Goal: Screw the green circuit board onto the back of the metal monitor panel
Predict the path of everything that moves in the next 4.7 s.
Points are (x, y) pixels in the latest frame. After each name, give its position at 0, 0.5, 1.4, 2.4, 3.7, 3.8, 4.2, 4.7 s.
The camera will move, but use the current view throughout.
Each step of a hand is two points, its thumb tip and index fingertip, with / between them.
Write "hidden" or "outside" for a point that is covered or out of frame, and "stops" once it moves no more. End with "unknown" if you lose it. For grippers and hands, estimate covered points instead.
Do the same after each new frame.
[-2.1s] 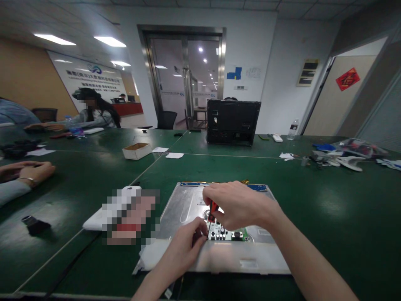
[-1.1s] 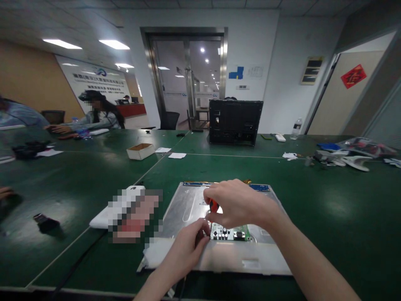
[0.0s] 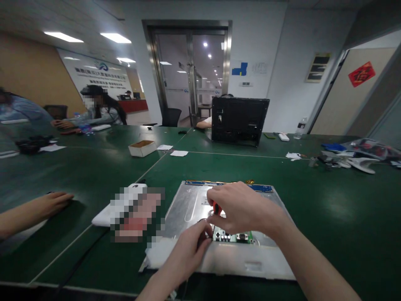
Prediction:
right hand: (211, 218)/(214, 210) (210, 219)/(212, 211) (199, 215)/(213, 207) (213, 216)/(209, 208) (198, 210)/(209, 200) (205, 208)/(208, 201) (200, 211)/(211, 203) (203, 211)/(212, 204)

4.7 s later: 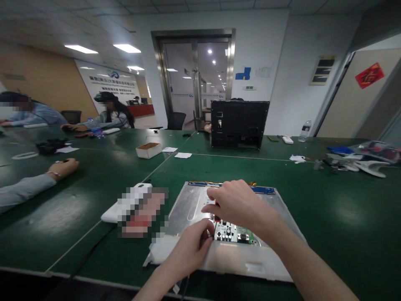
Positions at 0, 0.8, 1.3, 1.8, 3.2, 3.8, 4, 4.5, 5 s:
right hand: (205, 208)/(214, 203) (214, 215)/(209, 204) (215, 215)/(210, 203) (215, 212)/(211, 203) (213, 209)/(213, 204) (211, 217)/(210, 206) (209, 210)/(213, 206) (211, 208)/(211, 205) (213, 210)/(211, 205)

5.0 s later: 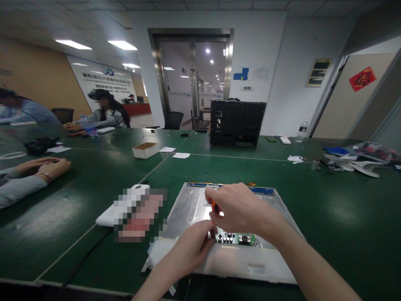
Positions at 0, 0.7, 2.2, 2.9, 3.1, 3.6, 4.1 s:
right hand: (215, 212)/(213, 207) (205, 216)/(214, 208) (209, 216)/(212, 208) (213, 211)/(214, 208) (211, 217)/(212, 207) stops

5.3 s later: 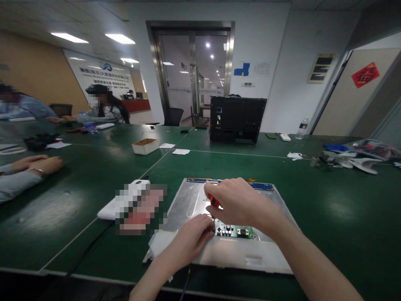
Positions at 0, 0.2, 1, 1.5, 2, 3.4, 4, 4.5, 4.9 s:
orange and black screwdriver: (214, 206) (216, 206) (215, 206) (216, 206) (215, 205) (214, 206) (215, 206) (223, 200) (247, 193)
right hand: (211, 207)/(212, 202) (206, 212)/(213, 203) (214, 206)/(213, 201) (205, 208)/(215, 201) (211, 210)/(212, 201) (217, 210)/(210, 204) (212, 207)/(213, 201) (218, 201)/(222, 192) (245, 190)/(250, 185)

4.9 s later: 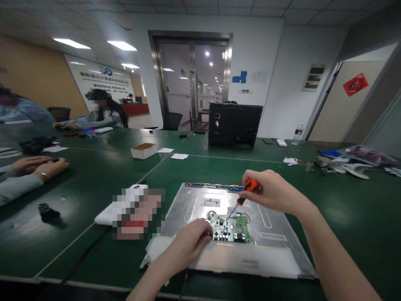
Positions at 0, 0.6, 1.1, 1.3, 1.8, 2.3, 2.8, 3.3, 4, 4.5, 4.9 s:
orange and black screwdriver: (243, 197) (226, 211) (218, 210) (214, 210) (208, 211) (210, 211) (212, 210) (211, 211) (212, 212) (213, 211) (243, 195)
right hand: (241, 195)/(246, 190) (225, 211)/(228, 204) (211, 215)/(216, 206) (205, 213)/(212, 206) (202, 215)/(204, 208) (201, 216)/(207, 208) (204, 214)/(208, 207) (205, 215)/(209, 208) (205, 217)/(210, 211) (211, 212)/(211, 208) (244, 199)/(252, 196)

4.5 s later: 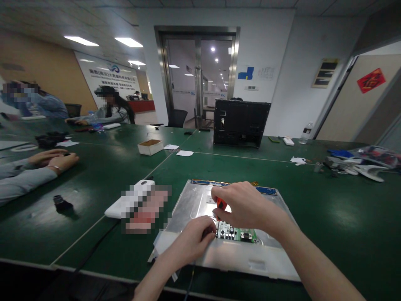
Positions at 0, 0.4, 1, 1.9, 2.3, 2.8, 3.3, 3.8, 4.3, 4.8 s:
orange and black screwdriver: (221, 209) (251, 194) (292, 239) (275, 202) (252, 174) (256, 178) (259, 177) (260, 166) (254, 184) (249, 187)
left hand: (211, 235)/(214, 237) (211, 234)/(214, 236) (214, 198)/(219, 199) (239, 207)/(238, 206) (240, 209)/(241, 210) stops
right hand: (218, 209)/(218, 205) (252, 198)/(260, 195) (300, 242)/(292, 240) (281, 203)/(275, 205) (259, 175)/(256, 179) (262, 179)/(259, 183) (266, 178)/(267, 179) (269, 162)/(272, 162) (257, 177)/(260, 162) (248, 182)/(250, 171)

